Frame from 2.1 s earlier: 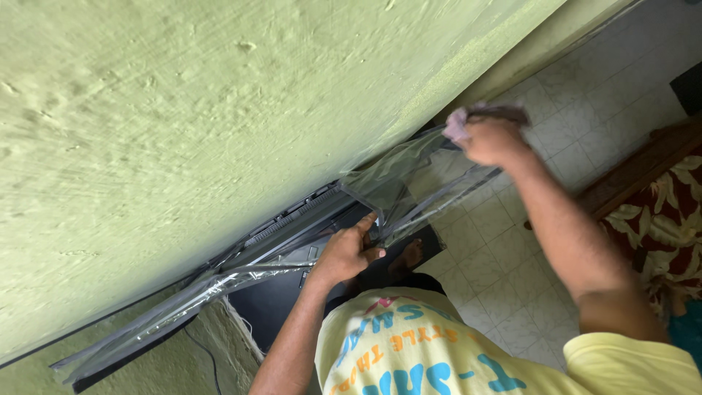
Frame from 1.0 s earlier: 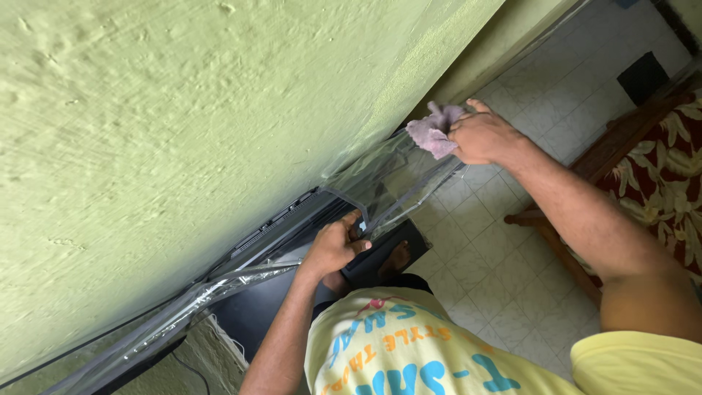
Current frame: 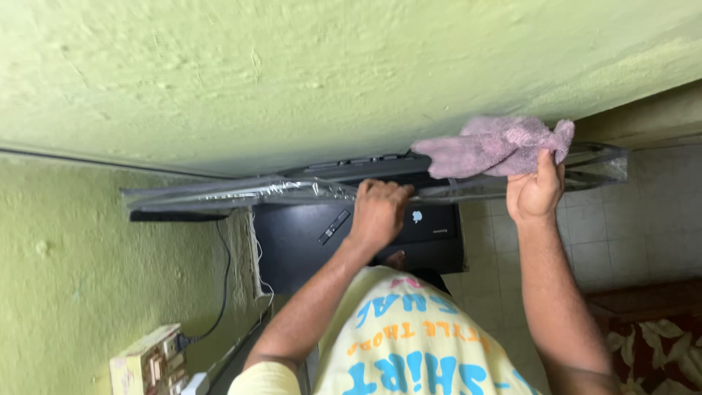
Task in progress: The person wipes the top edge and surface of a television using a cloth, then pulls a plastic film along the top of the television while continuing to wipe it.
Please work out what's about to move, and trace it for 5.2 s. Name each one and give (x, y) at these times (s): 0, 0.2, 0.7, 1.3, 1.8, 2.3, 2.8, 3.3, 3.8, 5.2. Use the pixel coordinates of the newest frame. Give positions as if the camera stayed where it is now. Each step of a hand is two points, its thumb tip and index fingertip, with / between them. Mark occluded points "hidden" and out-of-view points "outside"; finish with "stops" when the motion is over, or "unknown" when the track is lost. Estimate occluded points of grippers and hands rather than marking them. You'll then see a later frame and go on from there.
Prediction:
pink cleaning cloth: (499, 148) (514, 154) (593, 154) (401, 149) (294, 161) (387, 134) (257, 166) (395, 140) (272, 165) (416, 193)
clear plastic TV cover with gray trim: (378, 190) (378, 191) (379, 192) (354, 179) (332, 174) (327, 173) (341, 178) (338, 176) (342, 176) (361, 169)
left hand: (401, 200)/(410, 187) (406, 191)/(412, 179) (411, 202)/(415, 189) (344, 210)/(344, 191) (280, 201)/(277, 187) (245, 201)/(245, 191) (252, 202)/(252, 190) (253, 205)/(250, 189) (255, 205)/(252, 188) (302, 209)/(305, 205)
right hand: (546, 147)/(548, 118) (582, 156)/(584, 126) (596, 167)/(596, 147) (407, 163)/(413, 151) (297, 165)/(321, 178) (374, 141)/(400, 162) (267, 172)/(297, 183) (370, 161)/(399, 166) (261, 168)/(295, 178) (452, 168)/(419, 152)

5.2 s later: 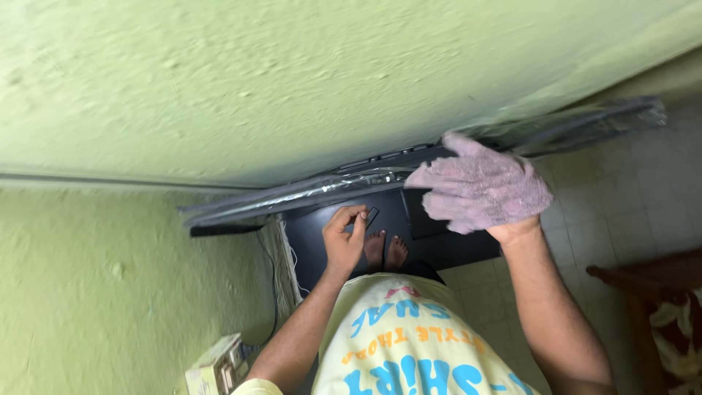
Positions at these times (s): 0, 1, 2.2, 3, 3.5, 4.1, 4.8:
pink cleaning cloth: (480, 189) (408, 183) (385, 215) (317, 184) (277, 214) (275, 214) (281, 213)
clear plastic TV cover with gray trim: (422, 170) (362, 187) (327, 181) (325, 201) (299, 209) (292, 208) (292, 210)
left hand: (360, 214)/(363, 209) (234, 226)/(232, 221) (216, 221)/(222, 212) (248, 260)/(241, 244) (201, 240)/(212, 250) (195, 238)/(213, 256) (195, 230)/(204, 252)
right hand: (518, 162)/(479, 149) (414, 174)/(395, 164) (385, 211)/(381, 199) (302, 190)/(299, 175) (281, 212)/(275, 206) (278, 206)/(276, 200) (282, 203)/(282, 196)

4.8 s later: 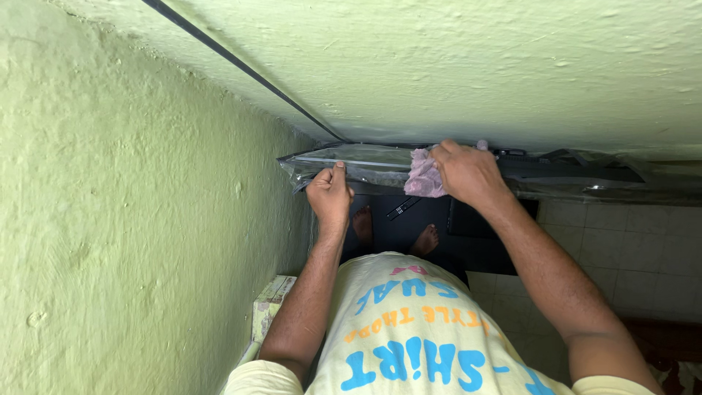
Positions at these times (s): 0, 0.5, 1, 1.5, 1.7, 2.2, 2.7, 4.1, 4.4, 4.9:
pink cleaning cloth: (430, 172) (461, 156) (418, 161) (392, 152) (396, 152) (346, 168) (325, 159) (312, 157) stops
clear plastic TV cover with gray trim: (477, 176) (473, 183) (446, 188) (443, 188) (439, 187) (446, 191) (443, 190) (430, 187) stops
left hand: (340, 162)/(344, 187) (347, 195)/(354, 216) (346, 206)/(349, 225) (347, 205)/(345, 222) (347, 205)/(346, 222) (352, 211)/(349, 227) (347, 210)/(346, 225) (272, 187)/(277, 184) stops
right hand: (437, 163)/(435, 156) (482, 146)/(474, 136) (376, 151)/(385, 152) (387, 155)/(385, 150) (384, 147)/(386, 146) (352, 199)/(326, 187) (328, 188)/(304, 180) (292, 183)/(282, 178) (301, 184)/(290, 178) (315, 187)/(295, 186)

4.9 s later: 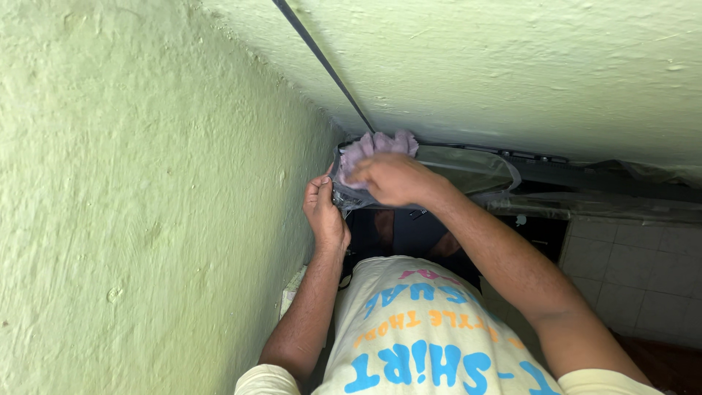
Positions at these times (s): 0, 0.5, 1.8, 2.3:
pink cleaning cloth: (376, 154) (401, 158) (462, 177) (550, 159)
clear plastic TV cover with gray trim: (488, 189) (493, 188) (533, 193) (543, 184)
left hand: (327, 178)/(331, 179) (329, 182)/(332, 179) (343, 184)/(346, 182) (356, 188)/(351, 174)
right hand: (372, 185)/(351, 183) (402, 194)/(370, 185) (454, 209)/(421, 196) (556, 151)/(534, 129)

